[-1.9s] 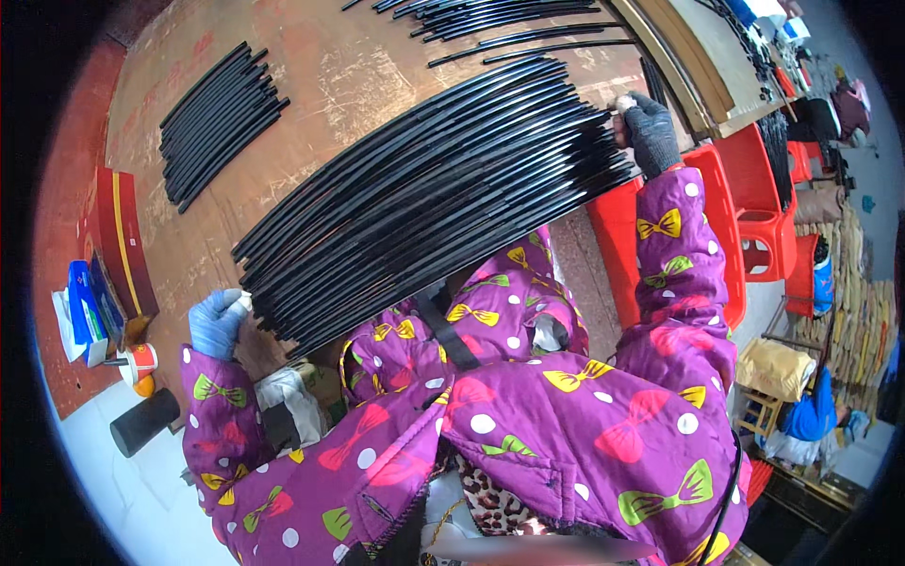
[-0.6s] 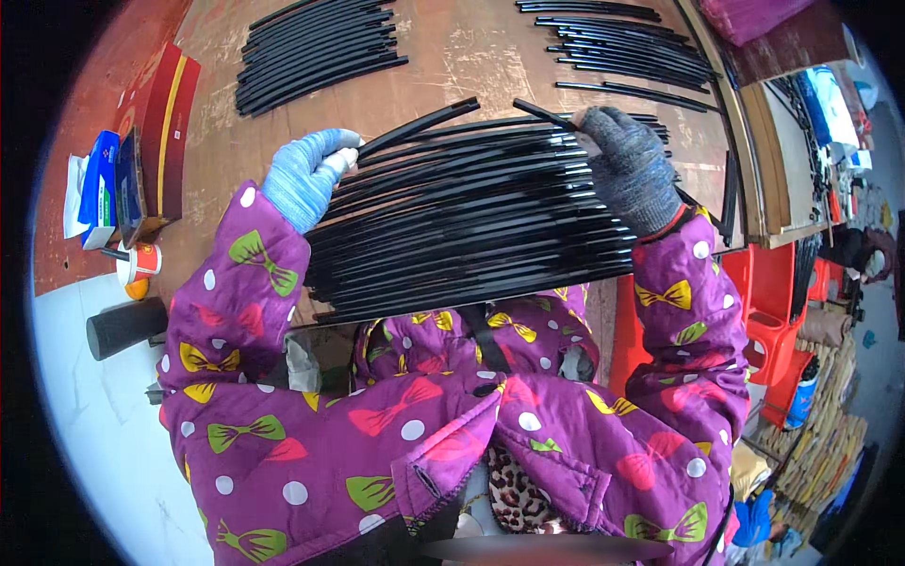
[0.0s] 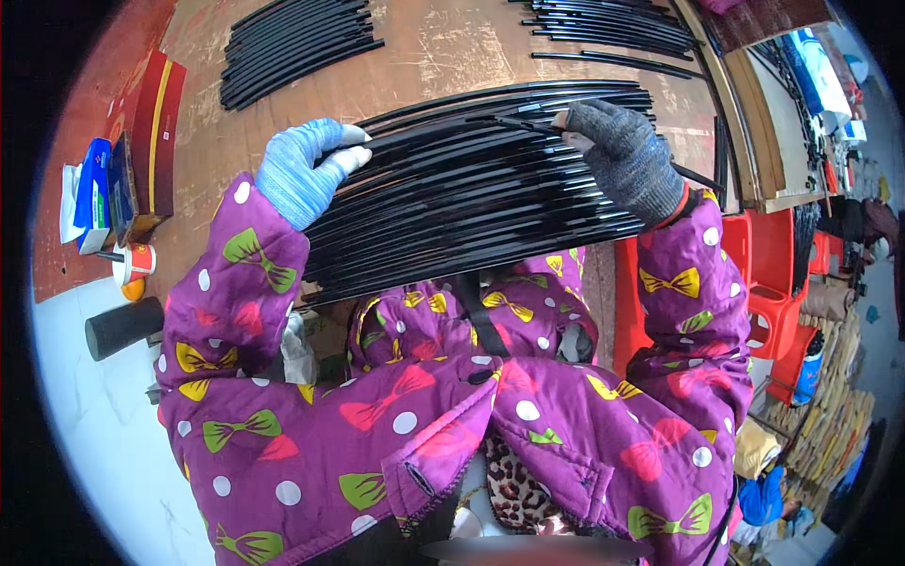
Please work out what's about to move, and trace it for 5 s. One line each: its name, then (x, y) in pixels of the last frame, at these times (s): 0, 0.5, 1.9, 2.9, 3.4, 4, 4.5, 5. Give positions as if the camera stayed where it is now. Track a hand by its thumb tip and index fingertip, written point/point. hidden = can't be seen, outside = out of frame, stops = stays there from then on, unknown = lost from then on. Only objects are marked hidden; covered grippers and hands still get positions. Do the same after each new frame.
matte black sleeve tube: (389, 136) (376, 147) (417, 165) (421, 188) (409, 182) hidden hidden hidden
glossy black rod: (622, 150) (590, 114) (542, 155) (518, 165) (600, 154) hidden hidden hidden
matte black sleeve tube: (305, 69) (305, 69) (305, 69) (305, 69) (305, 69) (305, 69) (310, 72) (329, 92)
glossy black rod: (643, 61) (643, 61) (643, 61) (643, 61) (643, 61) (643, 61) (620, 62) (609, 95)
left hand: (361, 154)/(361, 140) (343, 175)/(344, 159) (347, 189)/(341, 182) (313, 219)/(318, 216) (260, 232)/(263, 228) (257, 166)/(253, 159) (284, 97)/(285, 86) (307, 109)/(309, 89)
right hand: (567, 139)/(563, 122) (681, 100)/(691, 68) (662, 142)/(650, 146) (612, 148)/(606, 150) (698, 139)/(690, 141) (629, 72)/(632, 64) (609, 68)/(580, 38) (591, 100)/(577, 74)

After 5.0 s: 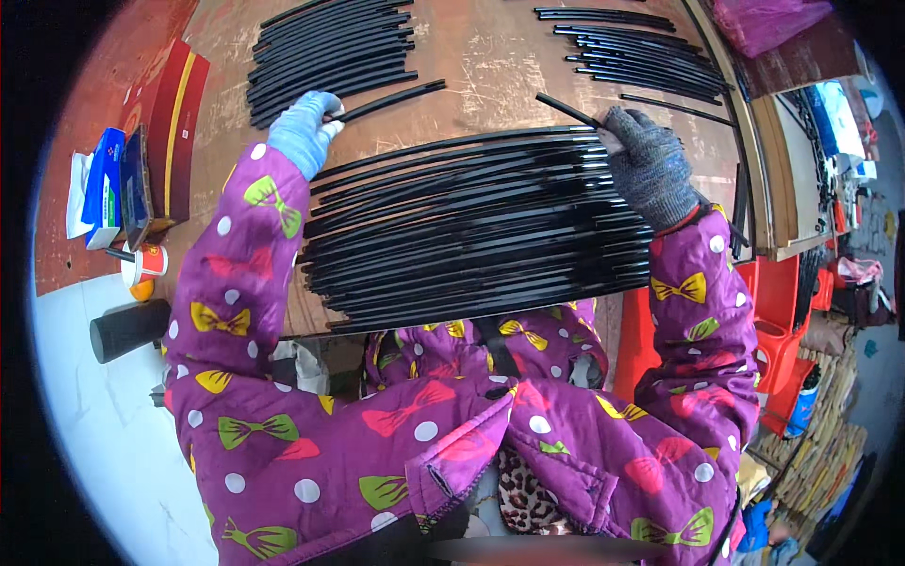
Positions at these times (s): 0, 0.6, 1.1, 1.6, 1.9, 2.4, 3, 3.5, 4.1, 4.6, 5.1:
matte black sleeve tube: (356, 112) (404, 154) (406, 162) (408, 179) (408, 185) (433, 201) (454, 198) (441, 213) (426, 212) hidden hidden
glossy black rod: (632, 144) (620, 175) (630, 183) (607, 175) (599, 173) (555, 194) (536, 189) (545, 201) (619, 205) hidden hidden
matte black sleeve tube: (332, 93) (332, 93) (332, 93) (332, 93) (332, 93) (332, 93) (332, 93) (332, 93) (332, 93) (332, 93) (336, 124)
left hand: (334, 127)/(337, 107) (368, 169)/(375, 154) (368, 179)/(376, 164) (366, 196)/(374, 183) (361, 205)/(370, 191) (364, 221)/(373, 204) (361, 220)/(363, 211) (334, 232)/(339, 225) (286, 245)/(290, 243) (287, 203)/(288, 194) (310, 136)/(309, 117)
right hand: (613, 146)/(602, 120) (583, 172)/(569, 143) (590, 177)/(586, 158) (618, 155)/(635, 120) (705, 171)/(692, 164) (664, 185)/(649, 178) (626, 183)/(610, 181) (636, 193)/(623, 188) (705, 208)/(699, 201) (687, 143)/(689, 133) (694, 102)/(678, 75)

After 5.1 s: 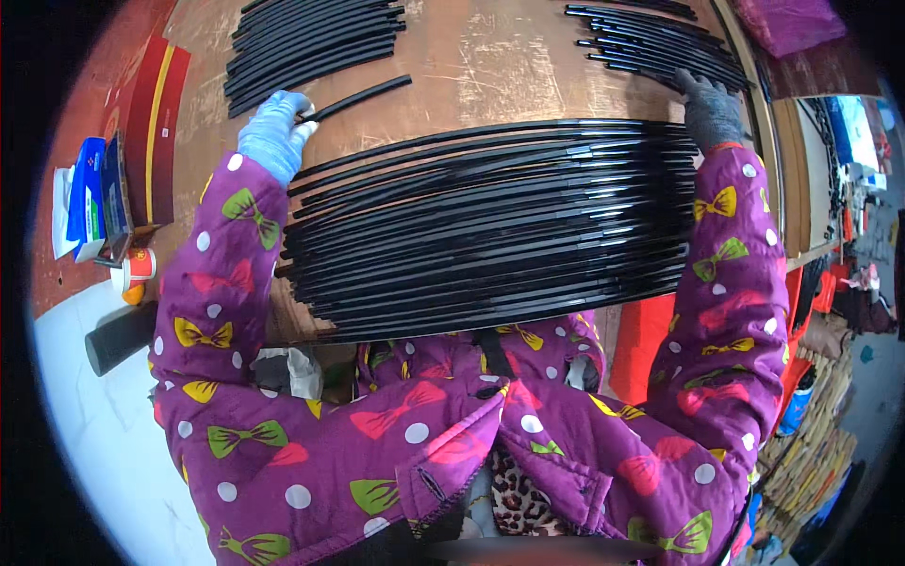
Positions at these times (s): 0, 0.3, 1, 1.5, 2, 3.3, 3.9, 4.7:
matte black sleeve tube: (325, 112) (371, 137) (407, 170) (411, 187) (439, 189) (418, 199) (434, 194) (421, 205)
glossy black rod: (686, 93) (642, 136) (617, 189) (600, 173) (562, 185) (540, 189) (546, 185) (627, 189)
left hand: (303, 125)/(303, 106) (335, 154)/(342, 143) (372, 182)/(378, 161) (360, 193)/(374, 183) (371, 210)/(374, 190) (333, 220)/(335, 207) (338, 214)/(343, 194) (280, 237)/(282, 229)
right hand: (698, 98)/(682, 69) (626, 134)/(620, 114) (590, 196)/(583, 172) (702, 159)/(706, 141) (665, 180)/(653, 174) (643, 186)/(631, 182) (660, 185)/(647, 181) (714, 188)/(709, 187)

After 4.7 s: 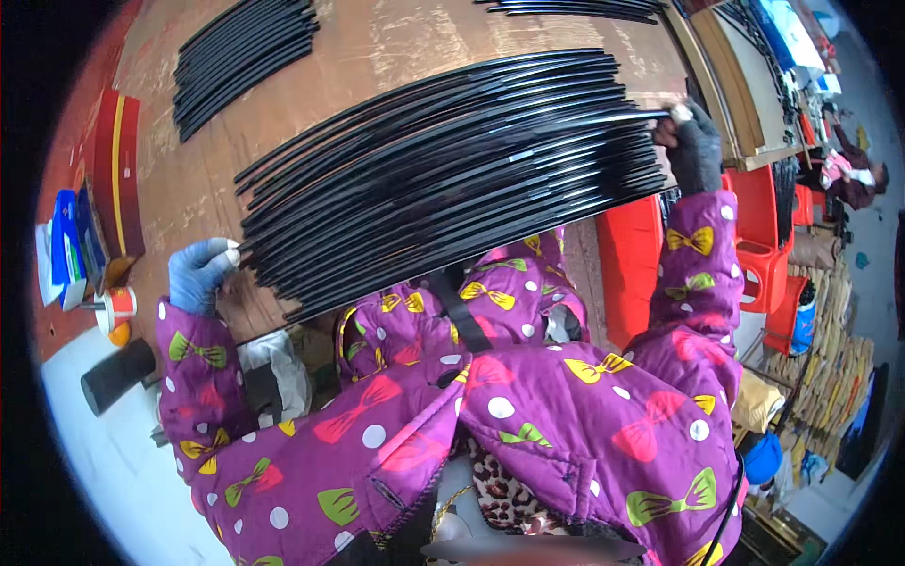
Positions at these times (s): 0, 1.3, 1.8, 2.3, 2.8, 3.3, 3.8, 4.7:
matte black sleeve tube: hidden (246, 131) (277, 136) (287, 144) (298, 143) (300, 146) (308, 154) (422, 130)
glossy black rod: hidden (563, 41) (521, 73) (522, 85) (539, 88) (536, 91) (536, 107) (580, 97)
matte black sleeve tube: hidden (240, 122) (227, 89) stops
left hand: (233, 259)/(235, 251) (243, 140)/(238, 119) (261, 147)/(268, 133) (276, 165)/(274, 142) (283, 167)/(281, 144) (280, 167)/(285, 147) (286, 175)/(294, 158) (299, 192)/(307, 179)
right hand: (676, 110)/(670, 110) (563, 41)/(535, 24) (503, 75)/(493, 59) (503, 90)/(481, 71) (527, 87)/(512, 72) (523, 96)/(503, 79) (522, 111)/(506, 93) (637, 88)/(631, 99)

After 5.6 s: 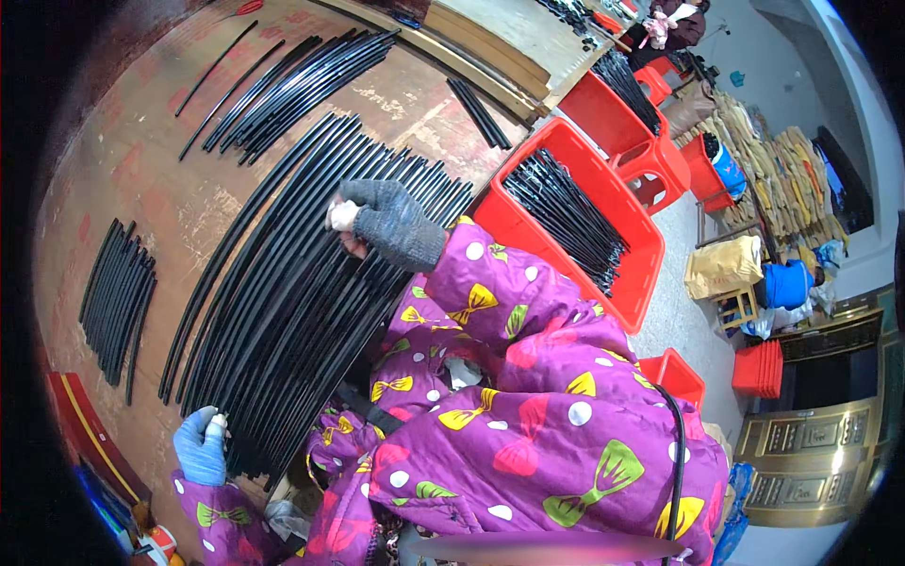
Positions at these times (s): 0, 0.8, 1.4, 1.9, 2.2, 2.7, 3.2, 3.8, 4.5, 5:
matte black sleeve tube: (259, 337) (255, 366) (237, 371) (249, 364) (251, 362) (256, 366) (245, 351) hidden hidden hidden
glossy black rod: (304, 262) (301, 292) (304, 284) (312, 271) (310, 269) (381, 206) (367, 199) hidden hidden hidden
matte black sleeve tube: (137, 341) (137, 341) (137, 341) (137, 341) (137, 341) (137, 341) (137, 341) (146, 349) (181, 361) (213, 356)
glossy black rod: hidden hidden hidden hidden hidden hidden hidden (317, 117) (273, 208) (286, 248)
left hand: (219, 419)/(215, 408) (218, 425)/(221, 421) (211, 433)/(200, 420) (211, 436)/(212, 427) (214, 435)/(217, 426) (214, 458)/(217, 452) (204, 433)/(199, 430) (154, 363)/(140, 346) (180, 380)/(176, 367) (210, 373)/(202, 359)
right hand: (337, 218)/(338, 225) (354, 217)/(350, 220) (366, 206)/(357, 205) (375, 184)/(370, 180) (363, 185)/(363, 182) (445, 126)/(442, 127) (414, 120)/(419, 117) (317, 128)/(307, 118) (261, 227)/(248, 221) (266, 285)/(256, 278)

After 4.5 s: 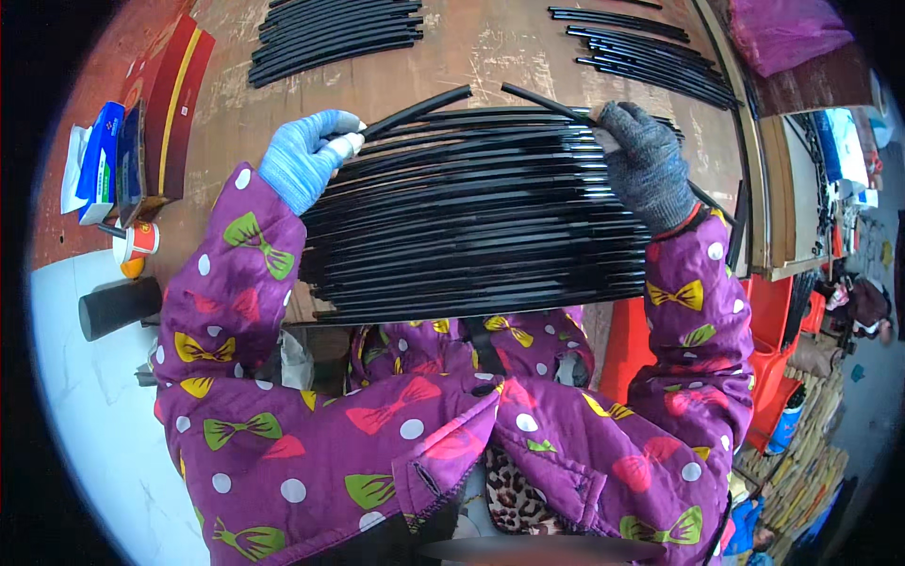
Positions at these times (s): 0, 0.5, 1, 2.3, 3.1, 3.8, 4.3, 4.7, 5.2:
matte black sleeve tube: (379, 127) (440, 168) (420, 185) (418, 192) (476, 203) (461, 217) (431, 219) (440, 219) (445, 208)
glossy black rod: (629, 137) (622, 182) (621, 164) (554, 187) (579, 197) (565, 212) (573, 208) (616, 214) (625, 208)
left hand: (351, 138)/(358, 124) (408, 172)/(413, 152) (382, 191)/(385, 176) (351, 203)/(353, 188) (345, 209)/(355, 199) (356, 224)/(355, 214) (339, 232)/(339, 224) (310, 239)/(312, 232) (312, 236)/(310, 226)
right hand: (601, 134)/(596, 116) (567, 180)/(564, 165) (730, 161)/(718, 152) (679, 200)/(661, 186) (653, 201)/(642, 198) (650, 213)/(640, 210) (677, 214)/(670, 208) (705, 220)/(701, 212) (709, 212)/(705, 214)

